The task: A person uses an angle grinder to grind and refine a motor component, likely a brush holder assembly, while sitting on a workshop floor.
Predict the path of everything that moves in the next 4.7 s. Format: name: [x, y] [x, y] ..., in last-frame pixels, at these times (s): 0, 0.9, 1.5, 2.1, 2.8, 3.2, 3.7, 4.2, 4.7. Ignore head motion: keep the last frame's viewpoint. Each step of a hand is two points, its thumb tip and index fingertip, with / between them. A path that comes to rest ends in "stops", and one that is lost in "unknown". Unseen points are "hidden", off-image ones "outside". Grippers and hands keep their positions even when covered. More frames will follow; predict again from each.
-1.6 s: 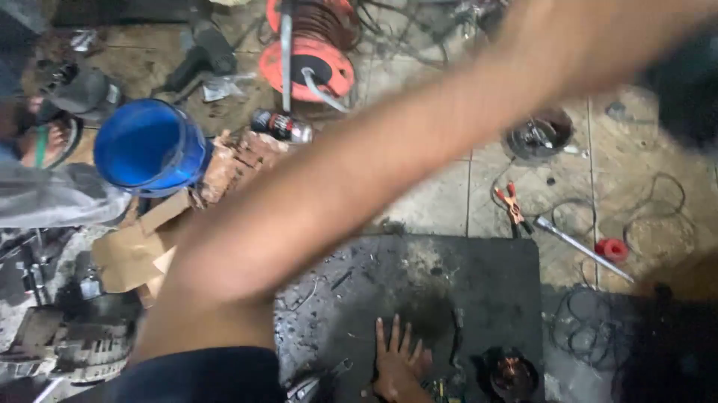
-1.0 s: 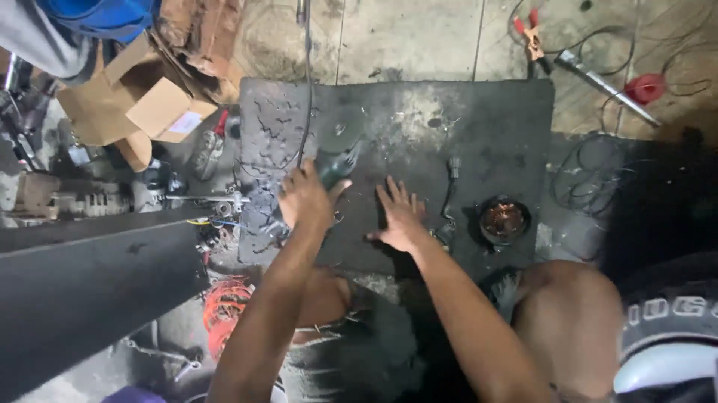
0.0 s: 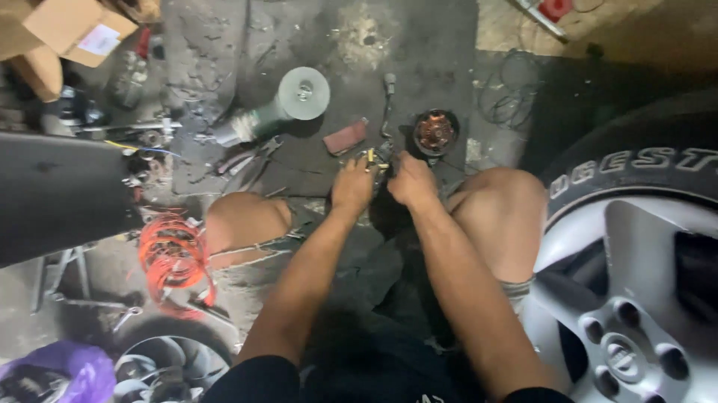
round motor brush holder with wire connector: [374, 167] [380, 250] [366, 284] [365, 287] [359, 294] [360, 292] [362, 295] [369, 298] [367, 289]
left hand: [369, 170]/[374, 166] [357, 247]/[359, 238] [350, 279]/[358, 260] [351, 278]/[354, 268] [351, 282]/[358, 266] [342, 271]/[346, 263] [343, 276]/[345, 274] [356, 273]/[351, 270] [415, 167]/[412, 169]
right hand: [397, 181]/[403, 158] [390, 209]/[386, 195] [378, 250]/[376, 226] [373, 247]/[371, 225] [373, 251]/[374, 223] [366, 255]/[365, 229] [365, 255]/[362, 233] [363, 259]/[361, 236] [359, 257]/[355, 248]

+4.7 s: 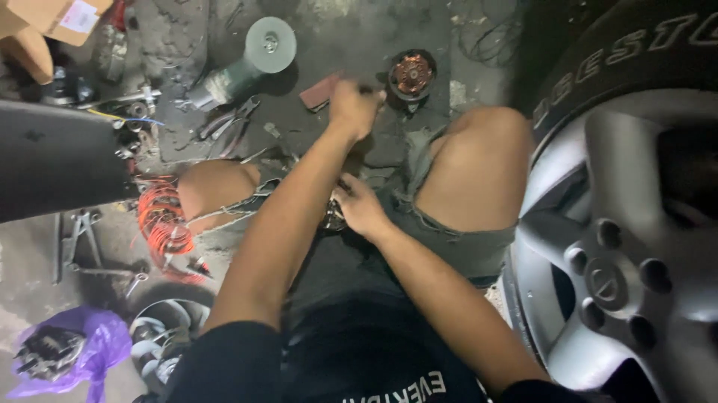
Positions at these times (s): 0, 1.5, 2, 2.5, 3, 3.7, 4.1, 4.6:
round motor brush holder with wire connector: [334, 210] [327, 191] [331, 196] [331, 195] [327, 193] [345, 180] [351, 182] [340, 182]
left hand: [379, 96]/[378, 100] [324, 204]/[325, 196] [325, 210]/[328, 197] [327, 201]/[329, 190] [331, 196]/[329, 191] [329, 158]/[318, 160] [375, 75]/[364, 78] [304, 191]/[302, 188]
right hand: [332, 190]/[330, 184] [337, 177]/[339, 159] [337, 176]/[337, 161] [334, 177]/[336, 161] [339, 178]/[340, 162] [356, 170]/[361, 156] [359, 164]/[362, 154] [354, 161]/[357, 152]

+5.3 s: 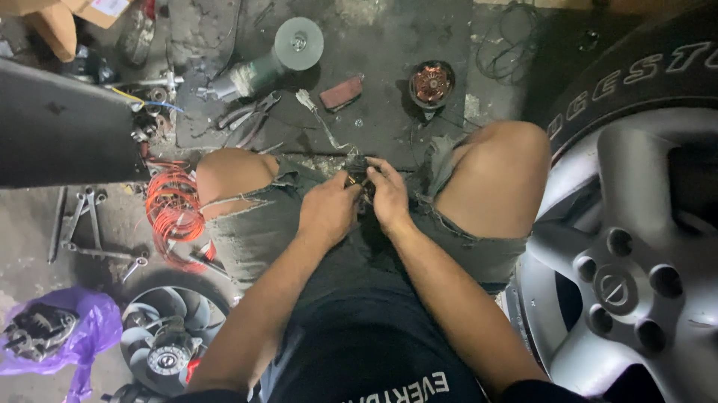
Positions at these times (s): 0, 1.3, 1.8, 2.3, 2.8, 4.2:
round motor brush holder with wire connector: [359, 181] [351, 185] [354, 187] [354, 185] [368, 194] [358, 182]
left hand: [349, 198]/[353, 194] [343, 164]/[339, 156] [349, 203]/[352, 192] [350, 192]/[348, 186] [411, 95]/[398, 88] [361, 218]/[372, 207]
right hand: [372, 170]/[366, 159] [366, 167]/[364, 158] [370, 169]/[366, 158] [361, 175]/[358, 166] [370, 173]/[364, 169] [387, 159]/[372, 148]

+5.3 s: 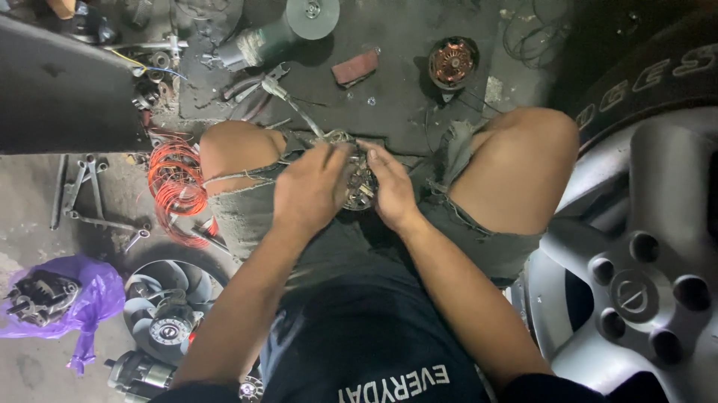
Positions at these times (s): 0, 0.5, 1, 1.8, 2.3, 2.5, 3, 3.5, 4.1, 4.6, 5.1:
round motor brush holder with wire connector: [357, 181] [360, 172] [365, 170] [372, 169] [373, 167] [374, 166] [376, 167] [378, 166] [375, 165] [373, 162] [403, 191]
left hand: [346, 176]/[347, 158] [356, 177]/[343, 179] [329, 168]/[321, 165] [349, 174]/[349, 163] [349, 177]/[351, 154] [358, 197]/[368, 175] [371, 196]/[363, 190] [368, 196]/[360, 191] [368, 193]/[370, 183] [353, 186]/[356, 179] [367, 238]/[370, 218]
right hand: [370, 153]/[353, 141] [378, 150]/[366, 134] [398, 147]/[386, 131] [406, 148]/[391, 132] [408, 147]/[392, 130] [411, 146]/[394, 131] [411, 147]/[395, 131] [412, 146]/[397, 131] [411, 145]/[394, 131] [414, 144]/[398, 125] [463, 178]/[456, 124]

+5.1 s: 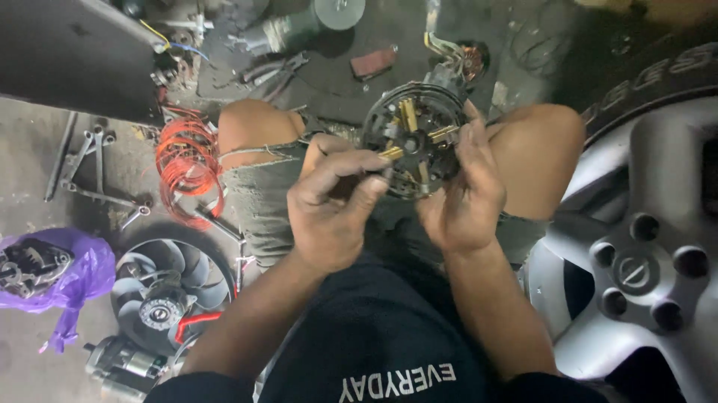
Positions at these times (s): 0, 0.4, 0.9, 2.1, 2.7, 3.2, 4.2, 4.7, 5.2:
round motor brush holder with wire connector: [415, 141] [462, 196] outside outside outside outside [404, 339] [439, 135] [382, 34]
left hand: [382, 175]/[385, 158] [446, 310]/[435, 295] outside outside outside outside [297, 256]/[276, 243] [300, 187]/[272, 114] [270, 46]/[322, 10]
right hand: [469, 135]/[464, 89] [450, 212]/[540, 150] [484, 373]/[446, 240] [463, 380]/[427, 269] outside/[416, 361] outside [544, 376]/[503, 248] [560, 110]/outside outside

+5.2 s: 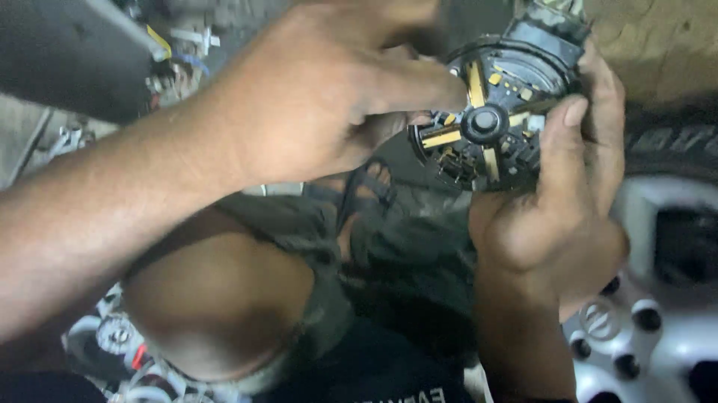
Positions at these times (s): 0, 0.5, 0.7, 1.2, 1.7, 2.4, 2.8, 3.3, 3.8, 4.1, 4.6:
round motor brush holder with wire connector: [488, 118] [471, 68] [460, 54] [412, 50] [385, 104] [361, 115] [363, 119] [372, 109] [373, 113] stops
left hand: [393, 101]/[448, 91] [379, 50]/[409, 33] [380, 35]/[400, 24] [358, 61]/[375, 24] [366, 119]/[357, 121] [350, 105]/[345, 111] [342, 113]/[348, 107] [358, 118]/[361, 117] [361, 114]/[359, 116] stops
right hand: [579, 110]/[569, 38] [529, 59]/outside [524, 45]/outside [457, 39]/outside [384, 97]/[395, 71] [361, 119]/[363, 110] [367, 128]/[371, 111] [369, 122]/[371, 102] stops

